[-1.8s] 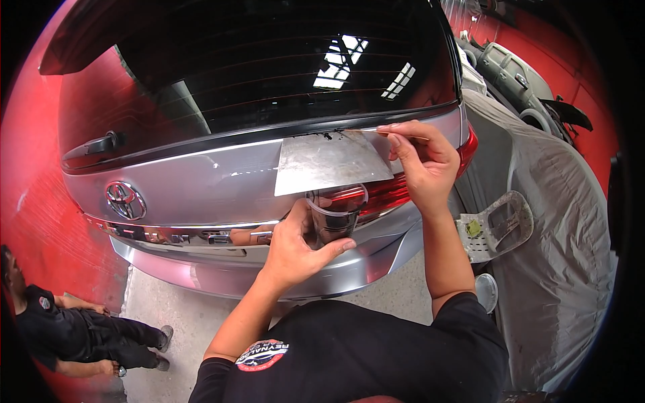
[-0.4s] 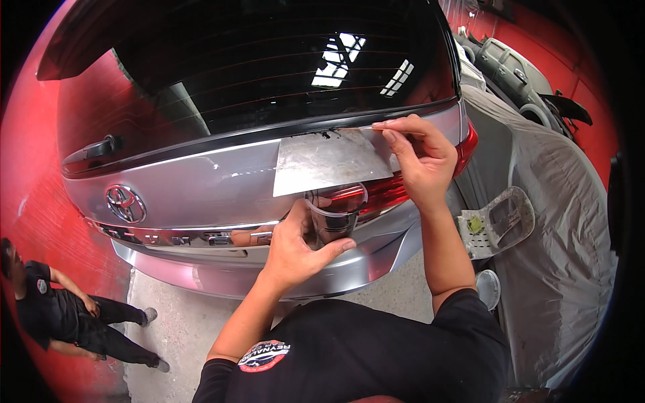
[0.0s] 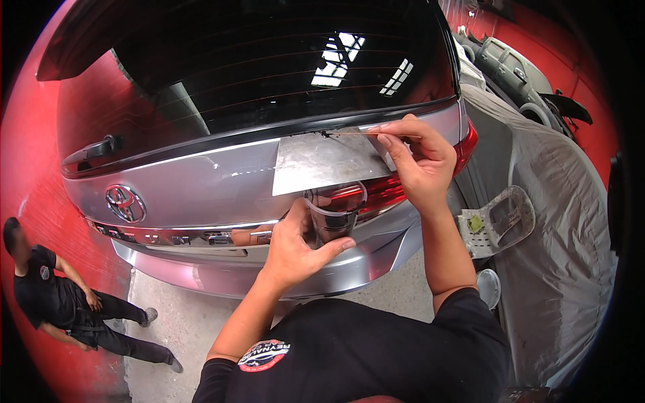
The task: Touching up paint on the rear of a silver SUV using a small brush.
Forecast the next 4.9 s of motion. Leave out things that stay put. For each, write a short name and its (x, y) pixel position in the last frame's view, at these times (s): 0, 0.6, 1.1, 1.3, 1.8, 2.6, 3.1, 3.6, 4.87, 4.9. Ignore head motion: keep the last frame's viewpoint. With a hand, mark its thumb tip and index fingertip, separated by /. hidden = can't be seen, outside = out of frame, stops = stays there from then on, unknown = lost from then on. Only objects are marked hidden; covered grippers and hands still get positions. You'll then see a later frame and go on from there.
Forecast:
right hand: (380, 137)/(377, 130) (380, 136)/(378, 126) (378, 136)/(376, 126) (382, 135)/(379, 126) (380, 141)/(377, 131) (372, 141)/(369, 130) (375, 139)/(372, 129) (378, 148)/(376, 138) (378, 157)/(380, 146) (378, 156)/(379, 145)

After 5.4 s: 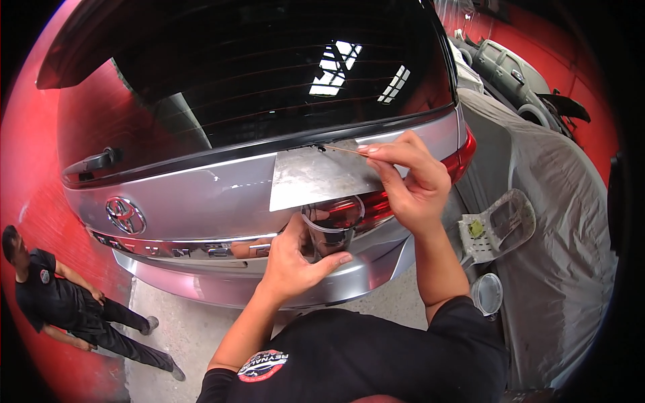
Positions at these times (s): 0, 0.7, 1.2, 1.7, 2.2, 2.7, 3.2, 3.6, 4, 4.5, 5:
thin wooden touch-up brush: (347, 150) (344, 148) (345, 148) (345, 152) (341, 149) (337, 147) (338, 148) (347, 154) (345, 153) (331, 149) (332, 148)

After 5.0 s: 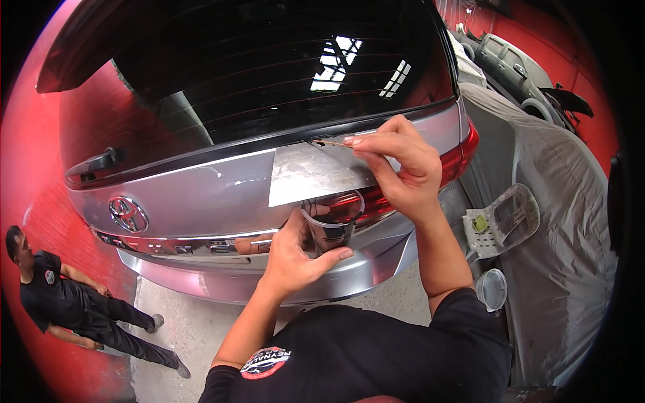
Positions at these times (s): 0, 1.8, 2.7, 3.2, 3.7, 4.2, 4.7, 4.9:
right hand: (359, 156)/(355, 146) (361, 157)/(352, 146) (373, 157)/(369, 147) (355, 161)/(345, 152) (353, 159)/(342, 151) (361, 161)/(352, 151) (372, 160)/(366, 150) (369, 160)/(362, 150)

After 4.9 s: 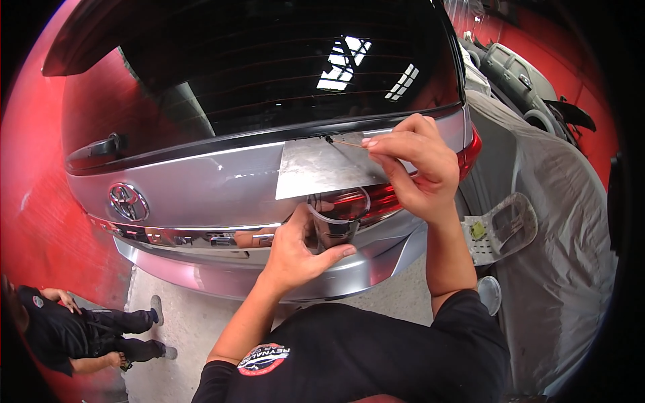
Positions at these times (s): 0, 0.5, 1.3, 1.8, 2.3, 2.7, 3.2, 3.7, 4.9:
clear plastic cup of black paint: (338, 216) (340, 215) (341, 216) (339, 216) (340, 215) (342, 215) (341, 215) (338, 217) (340, 230)
thin wooden touch-up brush: (350, 143) (323, 141) (338, 142) (352, 146) (324, 145) (315, 143) (318, 143) (362, 153) hidden
left hand: (352, 250)/(328, 212) (354, 249)/(327, 217) (354, 250)/(327, 219) (353, 250)/(327, 216) (354, 249)/(328, 217) (356, 249)/(330, 213) (356, 249)/(330, 213) (353, 252)/(328, 211) (352, 263)/(331, 223)
right hand: (376, 159)/(371, 148) (353, 158)/(345, 147) (366, 160)/(357, 150) (379, 164)/(375, 153) (356, 164)/(349, 153) (346, 161)/(337, 152) (348, 163)/(340, 153) (389, 183)/(385, 171) (414, 259)/(411, 254)

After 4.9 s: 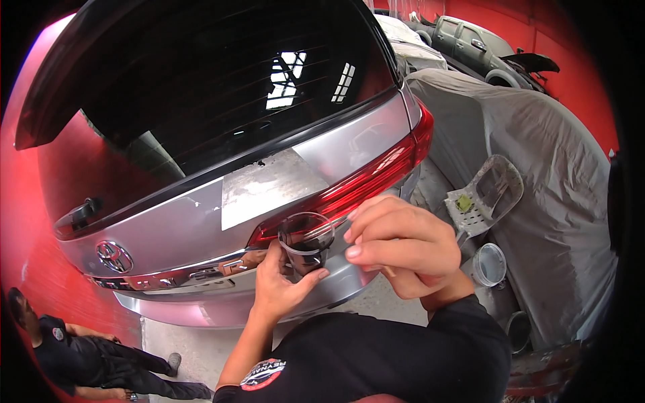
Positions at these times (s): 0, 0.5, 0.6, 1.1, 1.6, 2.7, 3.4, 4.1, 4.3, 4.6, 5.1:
clear plastic cup of black paint: (306, 243) (293, 259) (290, 261) (288, 263) (289, 262) (274, 261) (263, 253) (288, 256) (286, 273) (287, 287) (288, 286)
thin wooden touch-up brush: hidden hidden hidden hidden hidden hidden hidden (264, 267) (263, 275) (276, 286) (277, 284)
thin rectangular metal sheet: (269, 188) (269, 188) (269, 188) (271, 186) (268, 189) (231, 202) stops
left hand: (325, 272)/(297, 238) (313, 286)/(287, 258) (310, 287)/(284, 260) (307, 290)/(279, 260) (308, 289)/(281, 259) (296, 287)/(267, 260) (288, 281)/(257, 256) (308, 289)/(276, 252) (297, 297)/(267, 258) (292, 299)/(261, 262) (283, 292)/(256, 263)
right hand: (363, 259)/(348, 257) (329, 210)/(314, 196) (319, 212)/(306, 195) (318, 213)/(301, 193) (318, 213)/(301, 195) (278, 232)/(261, 216) (275, 227)/(258, 214) (347, 312)/(304, 267) (314, 297)/(289, 280) (305, 291)/(294, 286) (295, 289)/(287, 283)

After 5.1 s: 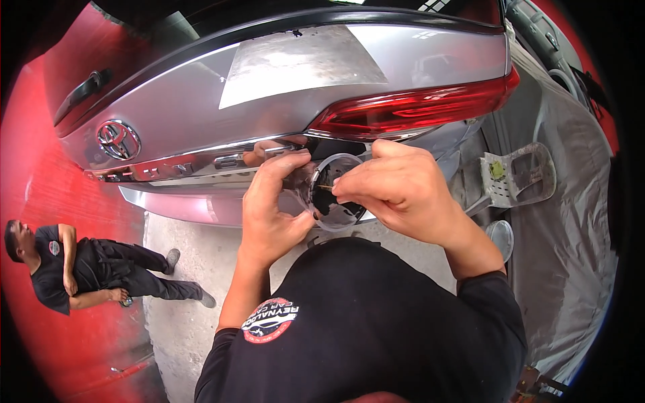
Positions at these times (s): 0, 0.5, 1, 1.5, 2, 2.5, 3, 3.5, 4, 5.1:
clear plastic cup of black paint: (333, 191) (320, 145) (321, 125) (322, 127) (323, 130) (325, 130) stops
thin wooden touch-up brush: (328, 186) (355, 144) (374, 82) (331, 26) (329, 28) (338, 41) (338, 39) (347, 42) stops
left hand: (324, 197)/(302, 155) (338, 188)/(309, 140) (341, 158)/(313, 115) (344, 161)/(313, 120) (345, 163)/(314, 123) (347, 164)/(316, 122) (349, 163)/(317, 125) (347, 164)/(315, 126) stops
right hand: (347, 198)/(342, 187) (391, 149)/(391, 133) (418, 82)/(419, 59) (367, 18)/(366, 5) (365, 23)/(361, 9) (377, 48)/(375, 37) (371, 51)/(374, 40) (377, 57)/(379, 46) stops

